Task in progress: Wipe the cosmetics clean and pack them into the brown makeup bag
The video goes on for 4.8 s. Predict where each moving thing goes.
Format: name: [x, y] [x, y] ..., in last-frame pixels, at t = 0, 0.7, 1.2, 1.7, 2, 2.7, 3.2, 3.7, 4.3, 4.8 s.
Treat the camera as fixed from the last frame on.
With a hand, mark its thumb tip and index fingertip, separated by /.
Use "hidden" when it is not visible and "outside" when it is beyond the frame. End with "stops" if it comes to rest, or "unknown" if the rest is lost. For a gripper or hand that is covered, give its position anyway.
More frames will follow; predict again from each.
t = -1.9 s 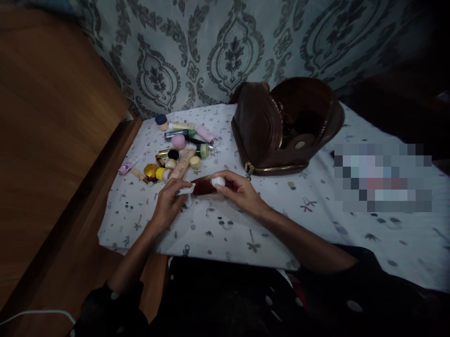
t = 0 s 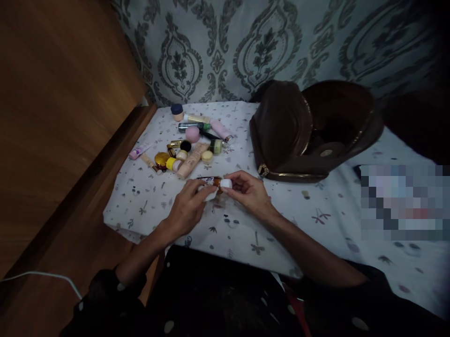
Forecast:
dark red bottle with white cap: [213, 183] [211, 189] [209, 188] [212, 195] [206, 195] [210, 187] [218, 177] [214, 186] [225, 181] [224, 188]
white wipe: [210, 194] [206, 184] [189, 190] [206, 192] [188, 191] [186, 187] [195, 190] [194, 195] [210, 200] [214, 186]
left hand: [201, 196]/[217, 188] [199, 182]/[213, 176] [186, 186]/[194, 179] [203, 188]/[218, 181] [187, 187]/[196, 181] [188, 185]/[189, 176] [195, 187]/[197, 179] [200, 192]/[197, 186] [216, 194]/[209, 192] [212, 184]/[223, 174]
right hand: [221, 189]/[224, 182] [219, 193]/[220, 186] [220, 191]/[221, 179] [219, 200]/[217, 191] [218, 199]/[217, 190] [223, 181]/[226, 183] [234, 174]/[237, 177] [220, 189]/[222, 177] [225, 183]/[223, 167] [218, 197]/[218, 187]

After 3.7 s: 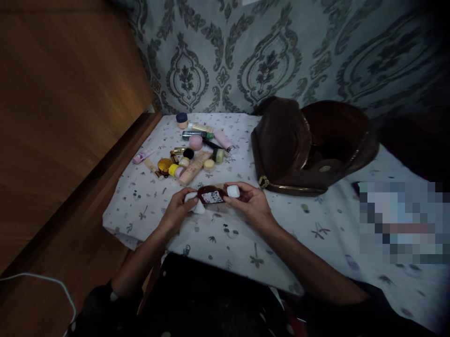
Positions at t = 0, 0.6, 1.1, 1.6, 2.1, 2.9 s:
dark red bottle with white cap: [215, 195] [226, 190] [225, 197] [227, 195] [224, 201] [221, 201]
white wipe: [195, 202] [211, 208] [216, 194] [229, 205] [222, 198] [206, 203]
left hand: [201, 199]/[198, 193] [217, 202]/[210, 201] [214, 192]/[225, 183] [221, 208]/[235, 201] [219, 190]/[230, 185] [204, 200]/[215, 191]
right hand: [222, 198]/[224, 186] [226, 192]/[225, 176] [218, 205]/[219, 196] [223, 205]/[223, 198] [217, 211]/[216, 203] [220, 210]/[216, 192]

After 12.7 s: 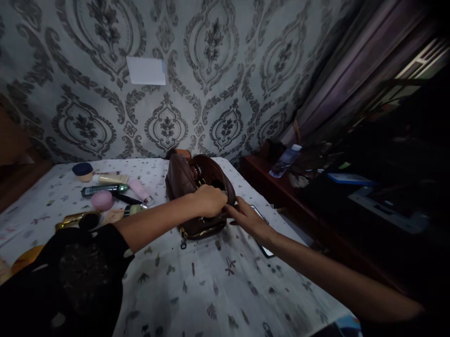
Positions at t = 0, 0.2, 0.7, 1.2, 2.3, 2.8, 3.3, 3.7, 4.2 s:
left hand: [222, 210]/[218, 208] [221, 192]/[215, 197] [193, 209]/[203, 200] [195, 206]/[204, 201] [174, 271]/[183, 261] outside unknown
right hand: [226, 202]/[226, 198] [234, 203]/[236, 191] [236, 209]/[213, 206] [238, 209]/[219, 205] [238, 201]/[215, 204] [196, 234]/[182, 235] [125, 264]/[108, 278] [121, 263]/[108, 271] [124, 264]/[107, 273]

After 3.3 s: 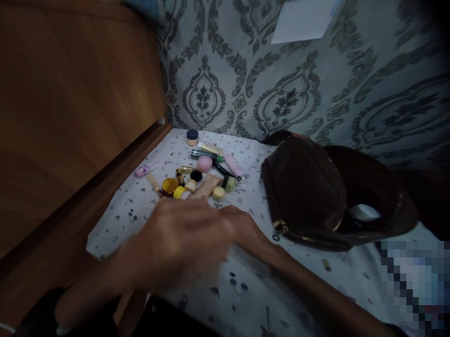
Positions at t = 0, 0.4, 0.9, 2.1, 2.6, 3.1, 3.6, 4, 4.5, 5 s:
white wipe: hidden hidden hidden [208, 226] [223, 221] [236, 233] [223, 242] [228, 224] [223, 221] [223, 226]
small jar with yellow lid: [182, 194] [182, 194] [185, 196] [222, 216] [239, 221] [241, 240] [234, 233] [240, 227] [237, 225] [233, 223]
right hand: [227, 222]/[214, 224] [221, 219]/[211, 219] [222, 221]/[211, 220] [236, 216]/[222, 210] [251, 214]/[238, 214] [249, 229]/[237, 226] [230, 248]/[226, 227] [233, 235]/[240, 225] [233, 233]/[240, 219] [234, 233]/[236, 217]

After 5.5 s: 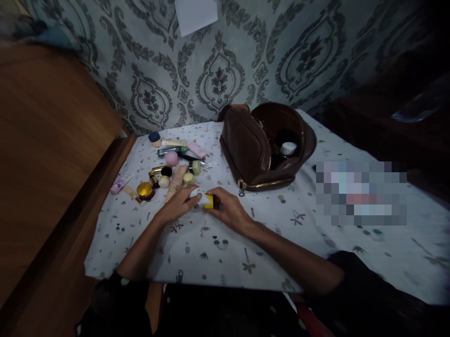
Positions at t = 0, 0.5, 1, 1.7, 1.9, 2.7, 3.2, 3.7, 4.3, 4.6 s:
white wipe: [198, 197] [193, 195] [196, 198] [193, 195] [192, 196] [198, 203] [203, 201] [195, 199] [194, 205] hidden
left hand: [203, 195]/[203, 199] [198, 189]/[198, 200] [205, 194]/[207, 196] [200, 193]/[203, 189] [204, 196]/[205, 190] [204, 202]/[208, 196] [198, 213]/[208, 207] [197, 209]/[205, 206] [202, 207]/[202, 188] [211, 205]/[207, 187]
right hand: [208, 208]/[204, 197] [207, 202]/[207, 191] [209, 199]/[209, 186] [206, 206]/[204, 193] [206, 208]/[202, 194] [206, 208]/[204, 196] [207, 205]/[205, 193] [208, 203]/[205, 191] [208, 206]/[205, 195] [210, 204]/[208, 196]

